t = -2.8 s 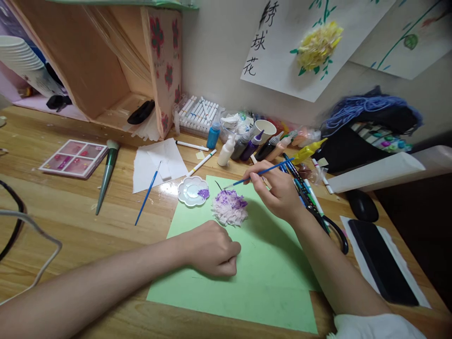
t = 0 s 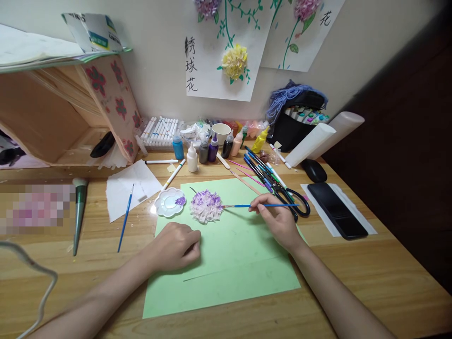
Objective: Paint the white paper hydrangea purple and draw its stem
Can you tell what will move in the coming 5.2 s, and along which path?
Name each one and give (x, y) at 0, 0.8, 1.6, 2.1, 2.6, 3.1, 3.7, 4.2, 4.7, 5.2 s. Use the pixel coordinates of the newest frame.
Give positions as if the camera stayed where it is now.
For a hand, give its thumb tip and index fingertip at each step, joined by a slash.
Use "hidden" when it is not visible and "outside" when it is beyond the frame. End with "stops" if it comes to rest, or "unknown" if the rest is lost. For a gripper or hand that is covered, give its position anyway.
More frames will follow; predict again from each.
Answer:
blue paintbrush: (258, 205) (201, 199) (267, 208) (259, 206) (264, 199) (259, 199) (263, 198) (263, 195) (238, 192) (240, 194)
right hand: (260, 202)/(255, 207) (200, 199)/(193, 204) (263, 206)/(254, 212) (257, 203)/(249, 208) (263, 196)/(255, 200) (260, 195)/(252, 200) (261, 194)/(254, 198) (261, 191)/(253, 195) (234, 191)/(228, 195) (235, 193)/(229, 196)

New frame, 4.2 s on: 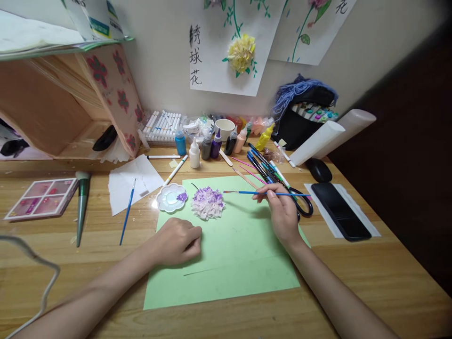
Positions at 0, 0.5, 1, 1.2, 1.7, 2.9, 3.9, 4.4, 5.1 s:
blue paintbrush: (266, 193) (240, 190) (242, 191) (245, 191) (243, 186) (239, 196) (241, 195) (240, 197) (242, 200)
right hand: (265, 189)/(256, 193) (236, 189)/(230, 193) (238, 190)/(231, 194) (239, 189)/(233, 194) (238, 186)/(232, 190) (237, 193)/(232, 199) (234, 192)/(226, 198) (237, 195)/(230, 202) (237, 197)/(229, 206)

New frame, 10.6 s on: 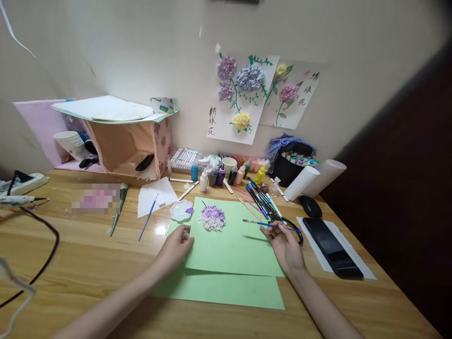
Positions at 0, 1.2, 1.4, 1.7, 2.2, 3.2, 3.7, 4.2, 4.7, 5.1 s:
blue paintbrush: (268, 225) (273, 227) (268, 228) (262, 227) (226, 227) (238, 226) (239, 219) stops
white flower-shaped paint palette: (182, 211) (186, 209) (184, 211) (183, 211) (187, 214) (189, 217) (192, 223) stops
left hand: (197, 235)/(194, 230) (190, 220)/(182, 202) (185, 220)/(181, 196) (183, 220)/(180, 198) (190, 224)/(184, 200) (191, 227)/(186, 202) (193, 234)/(192, 208) stops
right hand: (279, 223)/(276, 225) (277, 224)/(275, 227) (273, 224)/(271, 228) (265, 222)/(264, 226) (225, 227)/(217, 222) (234, 225)/(227, 221) (237, 217)/(233, 218) stops

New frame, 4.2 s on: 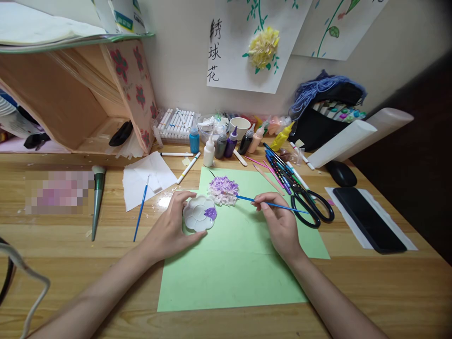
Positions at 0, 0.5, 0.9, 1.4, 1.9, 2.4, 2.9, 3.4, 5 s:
blue paintbrush: (267, 203) (270, 202) (269, 202) (274, 202) (276, 201) (278, 201) (258, 165) (248, 176) (366, 244)
white flower-shaped paint palette: (200, 214) (200, 214) (200, 213) (200, 214) (199, 215) (200, 214) (199, 215) (200, 216) (186, 197)
left hand: (201, 228)/(197, 195) (202, 227)/(198, 195) (202, 228)/(198, 196) (202, 228)/(198, 196) (202, 228)/(198, 196) (200, 229)/(198, 197) (198, 228)/(196, 198) (200, 231)/(199, 198) (194, 209)/(175, 184)
right hand: (263, 200)/(258, 201) (266, 200)/(260, 201) (265, 200)/(260, 201) (268, 199)/(262, 201) (271, 199)/(264, 200) (270, 200)/(262, 200) (261, 156)/(253, 170) (253, 165)/(248, 177) (312, 221)/(272, 231)

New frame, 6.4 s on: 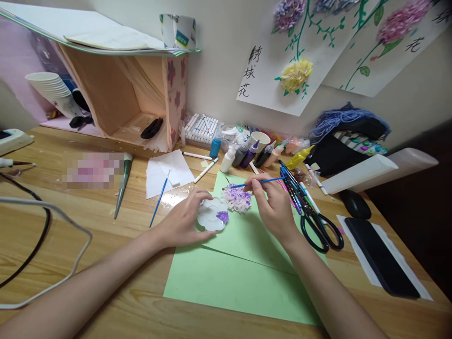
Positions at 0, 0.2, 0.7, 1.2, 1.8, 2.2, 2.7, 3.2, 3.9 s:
blue paintbrush: (254, 183) (254, 183) (252, 181) (241, 164) (223, 163) (221, 165) stops
right hand: (253, 182)/(245, 187) (254, 182)/(246, 186) (255, 180)/(247, 184) (240, 156)/(238, 167) (220, 159)/(223, 166) (216, 163)/(221, 171) (212, 164)/(217, 171) (212, 162)/(217, 169) (216, 164)/(221, 170)

